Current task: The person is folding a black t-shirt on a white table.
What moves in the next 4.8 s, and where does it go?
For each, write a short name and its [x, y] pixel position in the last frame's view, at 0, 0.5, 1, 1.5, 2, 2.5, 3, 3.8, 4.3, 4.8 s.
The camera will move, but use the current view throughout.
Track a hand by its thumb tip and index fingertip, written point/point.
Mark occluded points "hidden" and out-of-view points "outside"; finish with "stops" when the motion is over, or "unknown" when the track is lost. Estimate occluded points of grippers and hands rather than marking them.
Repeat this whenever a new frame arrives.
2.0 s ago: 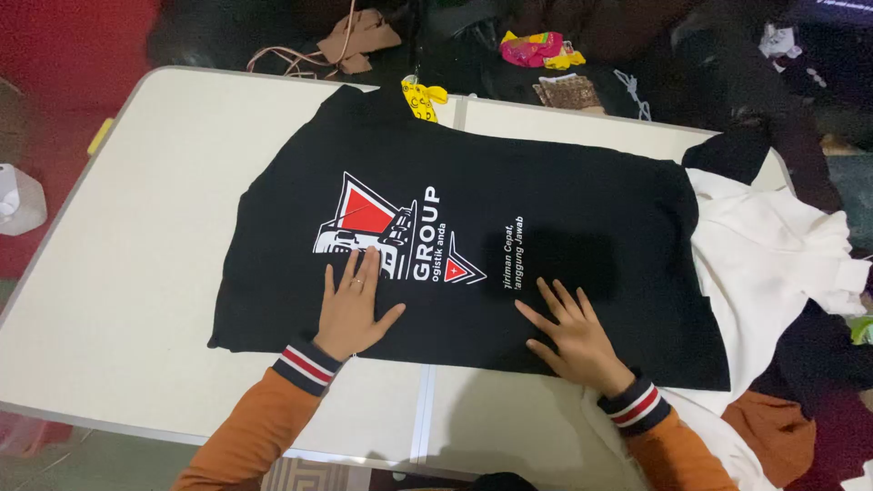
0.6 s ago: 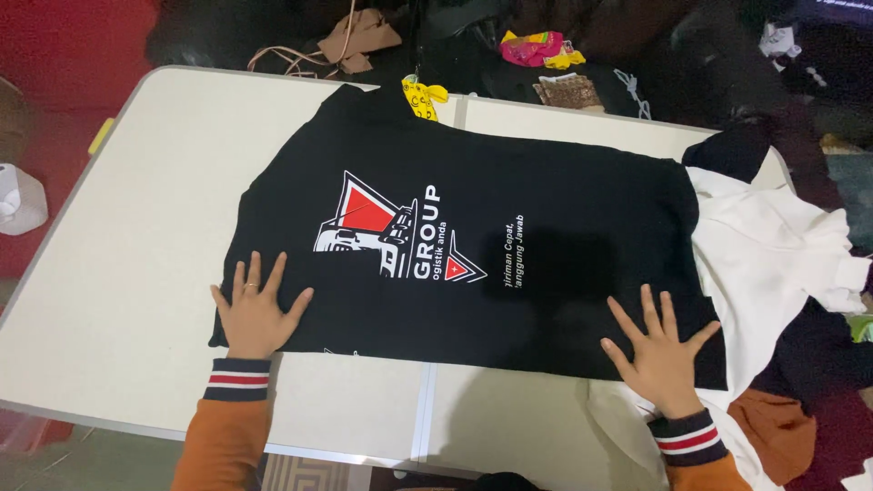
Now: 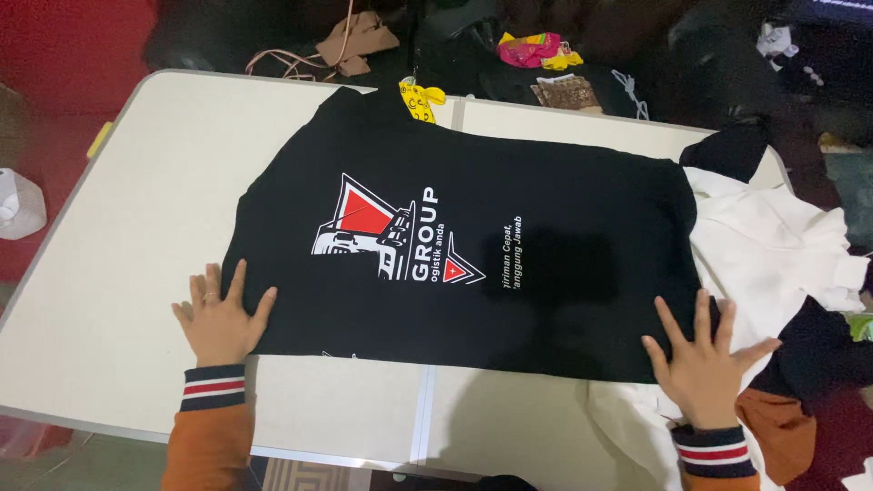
left hand: [272, 292]/[240, 262] [248, 282]/[205, 251] [412, 272]/[402, 226] [467, 349]/[466, 293] [467, 349]/[466, 293] [467, 351]/[467, 294] [466, 352]/[467, 296] [465, 353]/[479, 311] [464, 352]/[477, 312] [445, 355]/[460, 315]
right hand: [647, 339]/[658, 301] [721, 319]/[743, 279] [539, 301]/[532, 264] [487, 349]/[477, 302] [487, 348]/[478, 300] [486, 350]/[478, 302] [486, 349]/[477, 302] [487, 351]/[477, 302] [487, 349]/[478, 302] [514, 350]/[499, 309]

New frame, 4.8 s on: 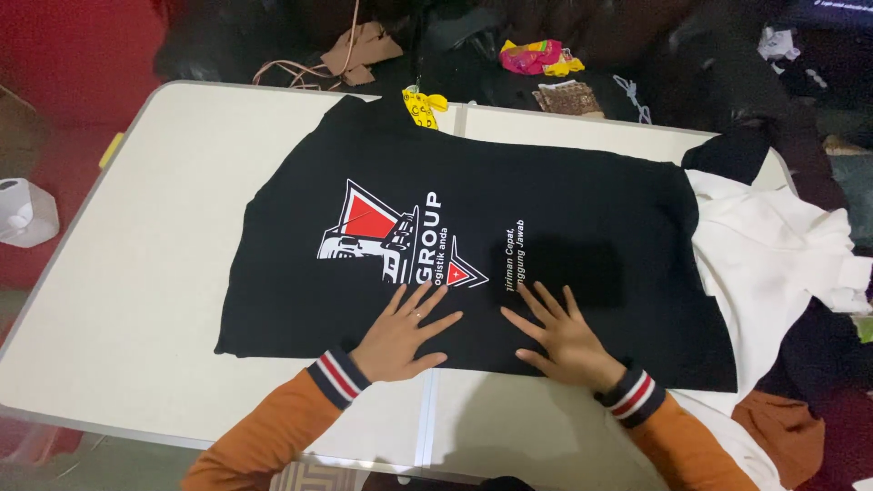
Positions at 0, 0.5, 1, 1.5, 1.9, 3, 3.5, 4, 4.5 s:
black t-shirt with red and white print: [472, 254] [472, 254] [472, 254] [472, 254] [466, 254] [472, 249] [473, 254] [471, 292] [472, 294]
left hand: [447, 357]/[462, 317] [409, 395]/[428, 356] [338, 233]/[342, 222] [307, 116]/[301, 113] [329, 146]/[306, 133] [292, 119]/[311, 92] [274, 113]/[279, 101] [189, 267]/[199, 264] [293, 217]/[290, 203]
right hand: [516, 352]/[501, 311] [580, 365]/[569, 319] [649, 266]/[652, 255] [624, 181]/[627, 163] [616, 193]/[640, 159] [662, 175]/[670, 164] [679, 194]/[687, 187] [720, 310]/[706, 301] [644, 252]/[653, 234]

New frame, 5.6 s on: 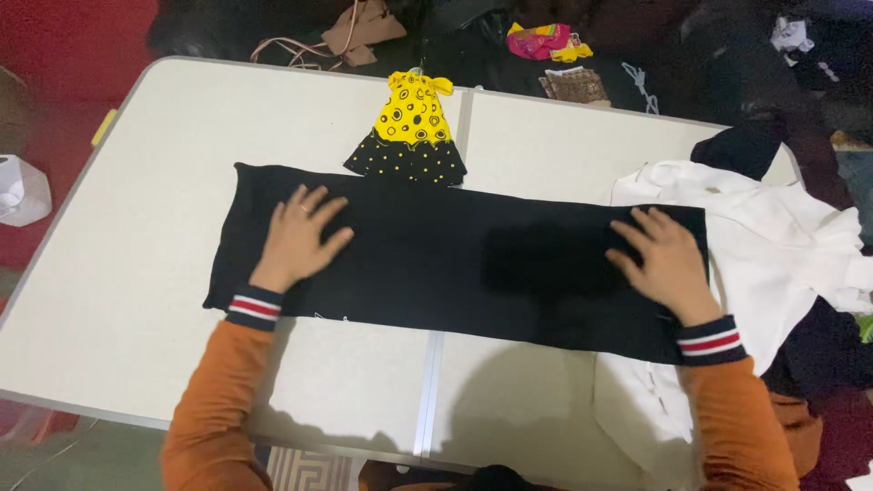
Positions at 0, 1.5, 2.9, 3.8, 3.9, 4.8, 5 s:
left hand: [349, 233]/[343, 204] [396, 277]/[369, 279] [472, 291]/[471, 242] [438, 282]/[442, 280] [438, 279]/[442, 277] [445, 286]/[443, 270] [445, 286]/[445, 242]
right hand: [612, 253]/[613, 224] [619, 271]/[628, 236] [477, 279]/[475, 243] [622, 296]/[611, 283] [637, 295]/[628, 281] [598, 269]/[605, 258] [520, 266]/[520, 220]

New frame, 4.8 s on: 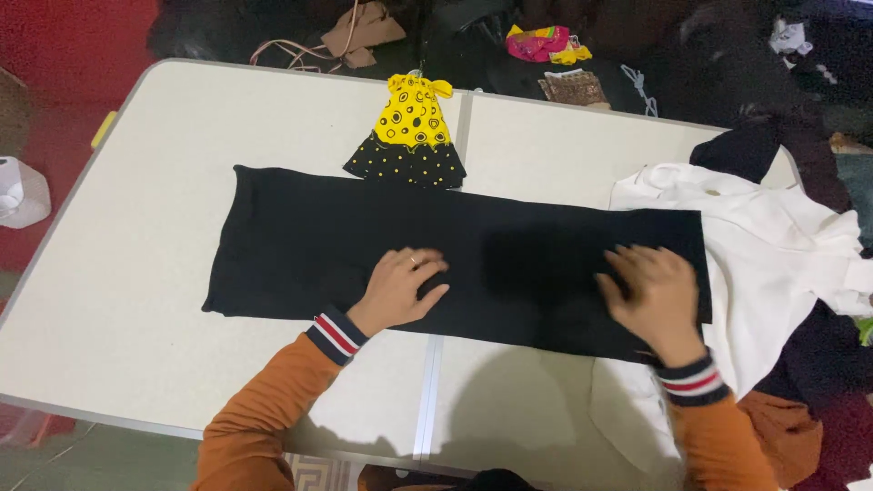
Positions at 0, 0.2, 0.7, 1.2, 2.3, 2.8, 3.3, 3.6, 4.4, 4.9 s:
left hand: [447, 289]/[444, 273] [447, 289]/[447, 245] [446, 287]/[446, 245] [377, 240]/[360, 208] [254, 167]/[239, 166] [258, 171]/[233, 153] [271, 212]/[231, 191] [251, 271]/[236, 254] [205, 283]/[196, 277] [289, 260]/[248, 211]
right hand: [601, 272]/[607, 262] [522, 269]/[522, 223] [475, 282]/[468, 244] [541, 292]/[542, 250] [584, 290]/[591, 253] stops

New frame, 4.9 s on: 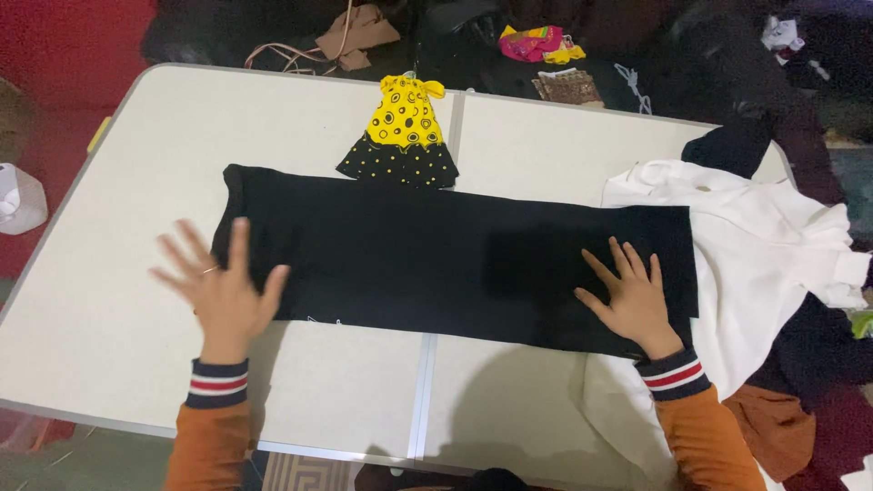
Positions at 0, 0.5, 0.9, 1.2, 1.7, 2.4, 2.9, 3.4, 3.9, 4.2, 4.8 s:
left hand: [283, 266]/[241, 217] [342, 272]/[329, 235] [310, 321]/[305, 293] [318, 336]/[297, 305] [302, 339]/[309, 290] [340, 310]/[333, 297] [250, 303]/[247, 306] [264, 215]/[260, 212] [273, 236]/[285, 218] [277, 232]/[278, 210] [376, 278]/[357, 223]
right hand: [578, 292]/[583, 252] [576, 291]/[584, 255] [577, 292]/[584, 254] [576, 292]/[583, 254] [573, 294]/[581, 260] [347, 312]/[343, 293] [348, 306]/[358, 310] [375, 242]/[379, 241] [365, 279]/[361, 254] [369, 291]/[372, 264] [409, 298]/[396, 258]

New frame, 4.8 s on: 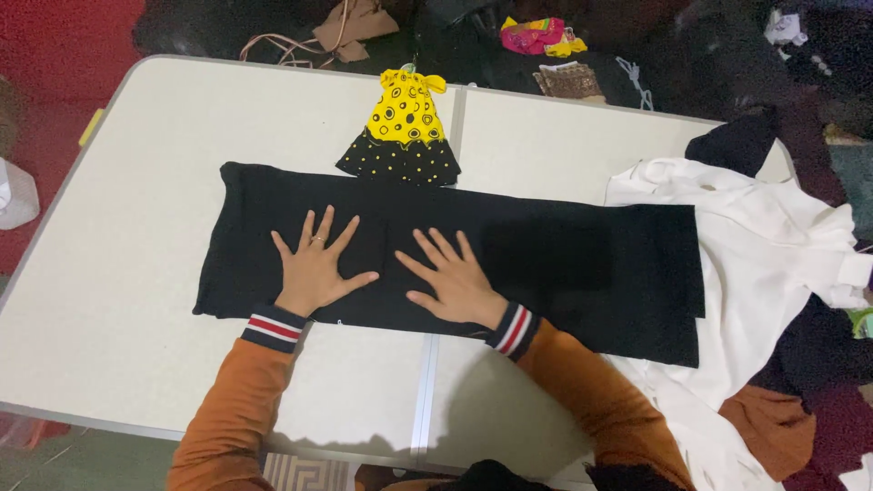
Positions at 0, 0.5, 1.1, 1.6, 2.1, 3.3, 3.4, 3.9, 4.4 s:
left hand: [376, 275]/[357, 219] [337, 255]/[316, 212] [339, 256]/[318, 209] [376, 270]/[363, 224] [387, 275]/[382, 234] [303, 246]/[285, 212] [301, 245]/[276, 211] [358, 258]/[348, 224] [378, 285]/[356, 226]
right hand: [410, 295]/[397, 255] [528, 288]/[516, 258] [636, 300]/[638, 265] [536, 274]/[536, 242] [503, 291]/[501, 254] [594, 278]/[605, 243] [595, 275]/[608, 241] [548, 288]/[543, 250] [527, 301]/[522, 263]

